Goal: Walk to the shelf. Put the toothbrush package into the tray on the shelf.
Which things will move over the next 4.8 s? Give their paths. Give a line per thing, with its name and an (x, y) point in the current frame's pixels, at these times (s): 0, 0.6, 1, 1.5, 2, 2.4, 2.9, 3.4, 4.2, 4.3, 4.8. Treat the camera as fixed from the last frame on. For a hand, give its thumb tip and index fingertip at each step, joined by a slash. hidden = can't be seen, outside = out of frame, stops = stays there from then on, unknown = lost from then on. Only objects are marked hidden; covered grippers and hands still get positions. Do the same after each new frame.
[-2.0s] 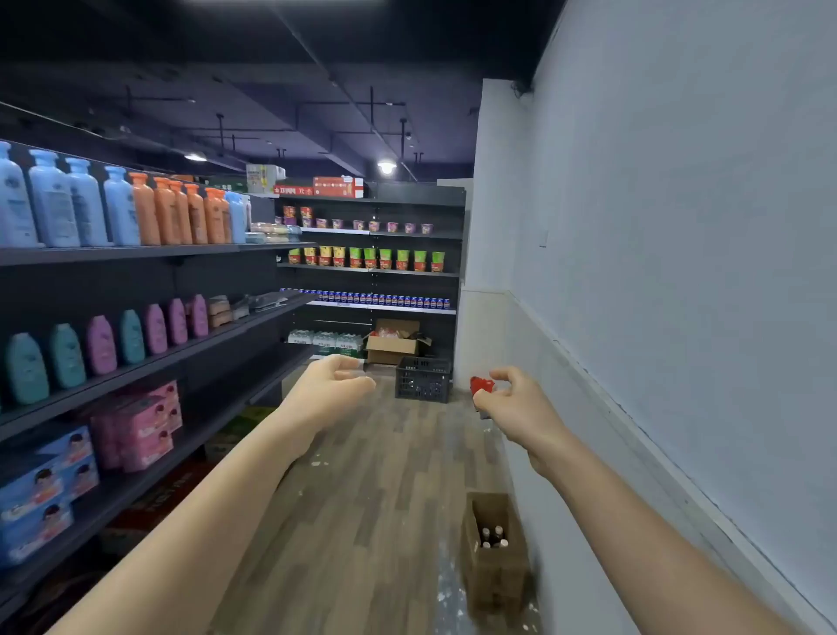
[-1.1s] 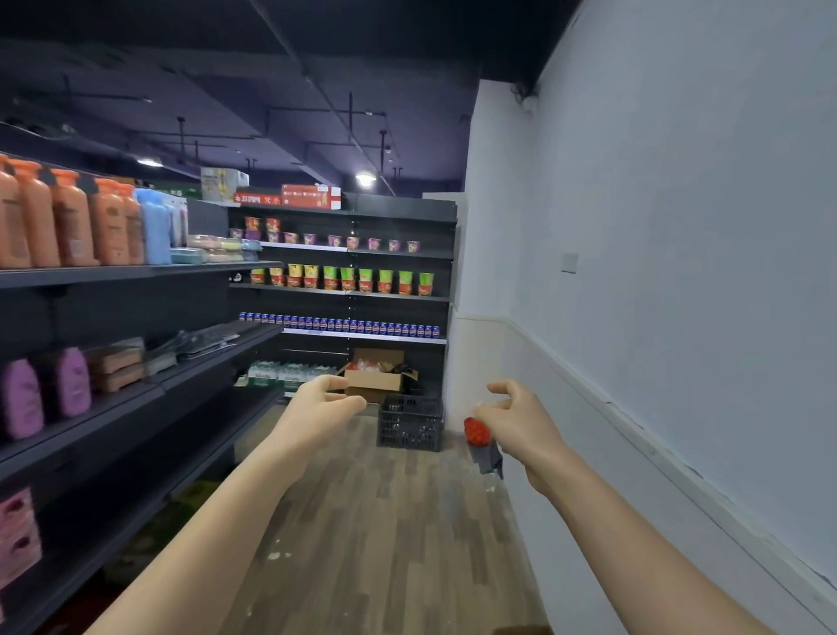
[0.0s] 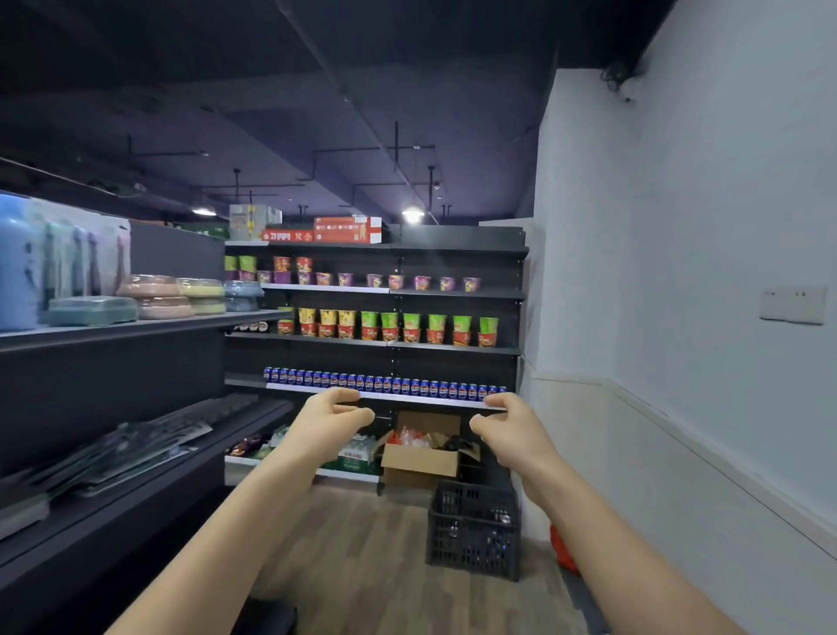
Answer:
left hand: (369, 405)/(363, 388) (377, 360)/(370, 351) (349, 342)/(338, 333) (262, 343)/(247, 334) (180, 325)/(169, 316) (167, 323)/(160, 316) (172, 334)/(168, 327) (183, 405)/(170, 398) (148, 453)/(129, 455) (148, 454)/(130, 457) (138, 463)/(131, 461)
right hand: (472, 417)/(479, 393) (427, 356)/(432, 345) (392, 338)/(392, 332) (289, 342)/(285, 335) (209, 322)/(204, 312) (188, 320)/(182, 311) (194, 325)/(187, 321) (202, 396)/(202, 395) (193, 435)/(195, 434) (194, 435)/(195, 434) (198, 443)/(195, 442)

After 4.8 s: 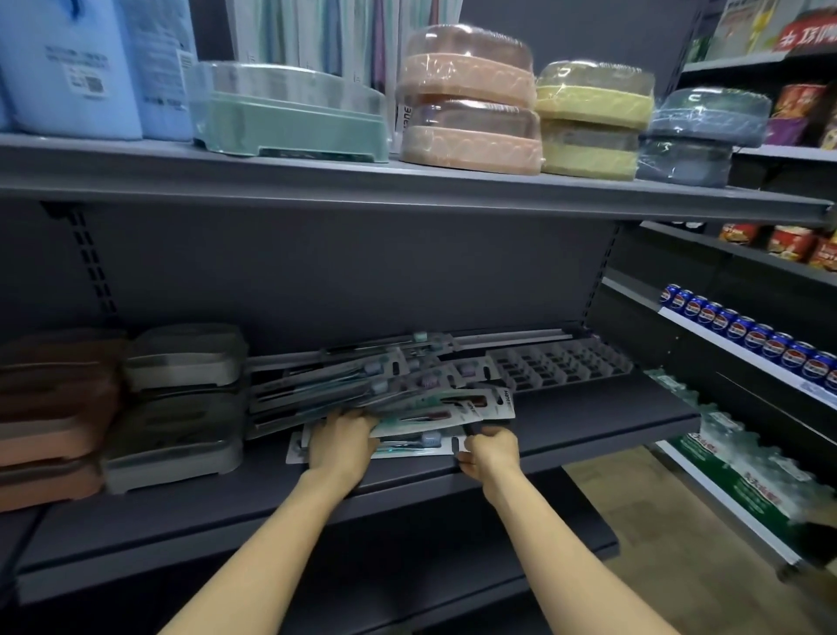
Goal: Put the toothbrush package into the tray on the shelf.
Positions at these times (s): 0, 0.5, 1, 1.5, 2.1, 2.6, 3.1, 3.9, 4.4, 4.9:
blue toothbrush package: (385, 445) (384, 443) (389, 446) (413, 469) (479, 424) (505, 356) (539, 299) (519, 301) stops
teal and white package with brown toothbrush: (399, 422) (400, 411) (406, 414) (395, 437) (388, 450) (396, 444) stops
left hand: (377, 431)/(378, 416) (366, 438)/(390, 428) (403, 445)/(398, 434) (418, 502)/(403, 490) (499, 432)/(475, 416) (495, 358)/(504, 352) (502, 410)/(495, 377) (516, 495)/(503, 451) (504, 483)/(497, 438) (502, 379)/(488, 348)
right hand: (469, 447)/(473, 433) (460, 448)/(461, 437) (455, 449)/(451, 440) (467, 453)/(487, 448) (494, 403)/(488, 407) (492, 358)/(491, 355) (542, 303)/(538, 291) (522, 309)/(521, 301) (521, 314)/(520, 310) (521, 322)/(524, 316)

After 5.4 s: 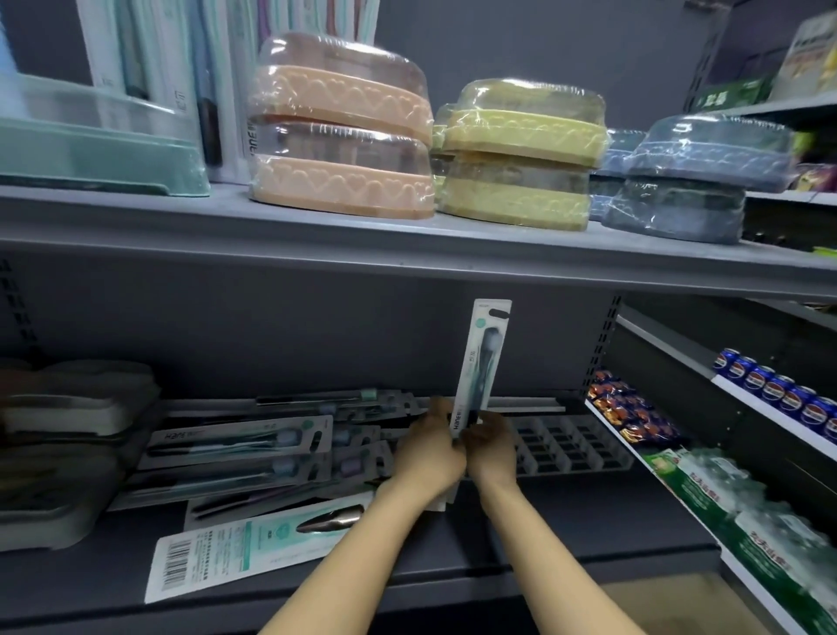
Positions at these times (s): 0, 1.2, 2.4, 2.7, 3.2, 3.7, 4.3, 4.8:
blue toothbrush package: (480, 369) (472, 345) stops
blue toothbrush package: (222, 482) (260, 475) (498, 368) (494, 361) stops
left hand: (458, 430)/(452, 404) (249, 467)/(267, 448) (472, 377)/(481, 358) (467, 383)/(476, 352) (460, 400)/(465, 352) (471, 407)/(471, 355) (462, 415)/(466, 357) (461, 415)/(465, 355)
right hand: (463, 434)/(463, 427) (296, 457)/(294, 452) (494, 394)/(503, 372) (487, 389)/(494, 365) (483, 392)/(485, 373) (488, 390)/(490, 368) (487, 391)/(487, 374) (487, 392)/(484, 373)

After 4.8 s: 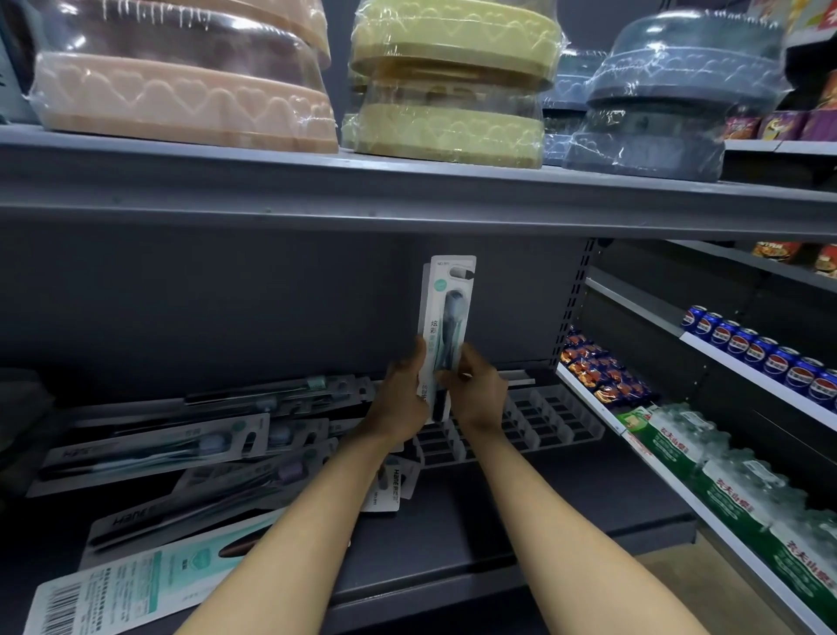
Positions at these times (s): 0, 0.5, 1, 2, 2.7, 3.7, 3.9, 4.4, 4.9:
blue toothbrush package: (152, 454) (152, 454) (152, 454) (152, 454) (152, 454) (144, 470) (150, 467) (178, 437) (313, 370)
left hand: (416, 400)/(418, 333) (421, 406)/(413, 339) (429, 409)/(413, 348) (216, 505)/(237, 493) (175, 521)/(210, 471) (177, 507)/(195, 480) (176, 497)/(193, 463) (194, 457)/(171, 382) (308, 401)/(291, 375)
right hand: (445, 372)/(441, 351) (443, 383)/(443, 377) (439, 385)/(449, 375) (285, 489)/(282, 475) (266, 485)/(272, 472) (238, 471)/(232, 428) (236, 468)/(243, 436) (240, 419)/(253, 377) (319, 382)/(335, 372)

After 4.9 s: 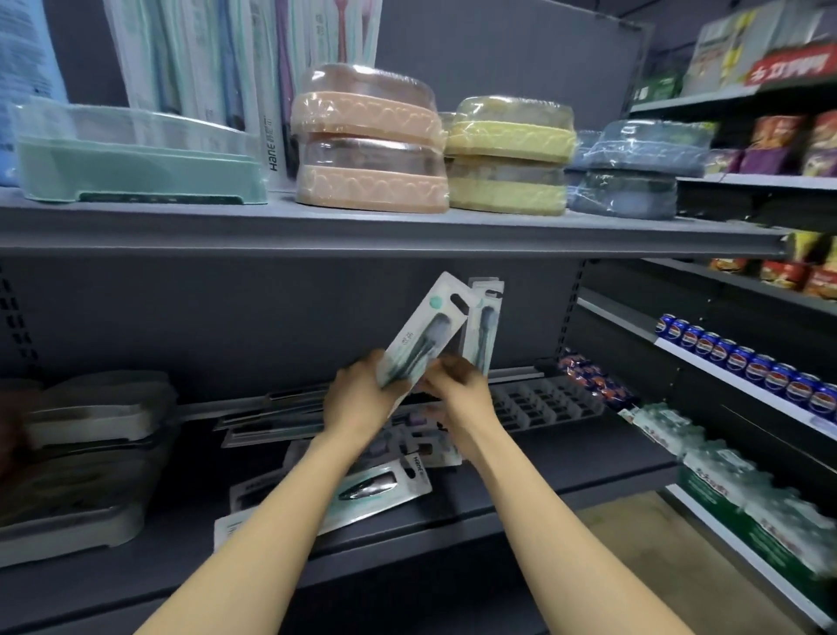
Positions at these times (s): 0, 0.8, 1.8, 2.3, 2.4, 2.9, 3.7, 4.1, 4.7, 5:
blue toothbrush package: (413, 354) (506, 334) (484, 347) (486, 351) (485, 351) (488, 348) stops
blue toothbrush package: hidden (297, 431) (297, 431) (297, 431) (297, 431) (297, 431) (297, 431) (303, 430) (307, 413) (363, 341)
left hand: (409, 375)/(389, 360) (484, 349)/(494, 336) (455, 392)/(468, 365) (458, 395)/(463, 365) (460, 395)/(463, 367) (463, 394)/(460, 357) (379, 440)/(364, 408) (341, 438)/(345, 419) (350, 402)/(334, 370) (401, 338)/(371, 312)
right hand: (418, 361)/(420, 358) (504, 341)/(500, 327) (490, 354)/(485, 341) (489, 363)/(488, 349) (490, 365)/(489, 350) (490, 364)/(487, 357) (450, 397)/(440, 390) (391, 421)/(385, 426) (388, 385)/(389, 368) (399, 387)/(384, 370)

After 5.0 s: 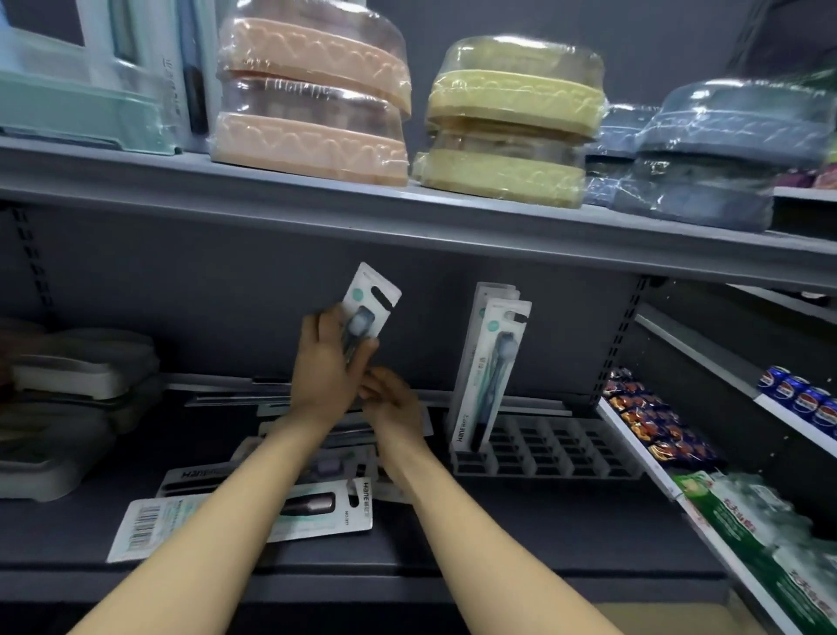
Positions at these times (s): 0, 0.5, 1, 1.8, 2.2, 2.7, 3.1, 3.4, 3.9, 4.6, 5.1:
blue toothbrush package: (343, 338) (488, 350) (499, 378) (491, 379) (495, 380) (502, 384) (503, 378) stops
blue toothbrush package: (276, 397) (276, 397) (276, 397) (276, 397) (276, 397) (276, 397) (276, 397) (280, 396) (287, 401) (359, 335) (485, 369)
left hand: (370, 340)/(343, 306) (496, 355)/(474, 316) (480, 376)/(483, 370) (473, 371)/(471, 367) (474, 374)/(475, 371) (477, 384)/(476, 374) (388, 389)/(391, 379) (315, 401)/(320, 385) (315, 406)/(323, 392) (370, 298)/(352, 298) (463, 358)/(471, 338)
right hand: (362, 397)/(352, 373) (475, 391)/(472, 375) (504, 403)/(499, 379) (493, 408)/(495, 392) (492, 415)/(496, 404) (482, 421)/(506, 396) (452, 430)/(449, 417) (373, 415)/(369, 400) (352, 406)/(353, 396) (332, 380)/(331, 371) (472, 408)/(480, 380)

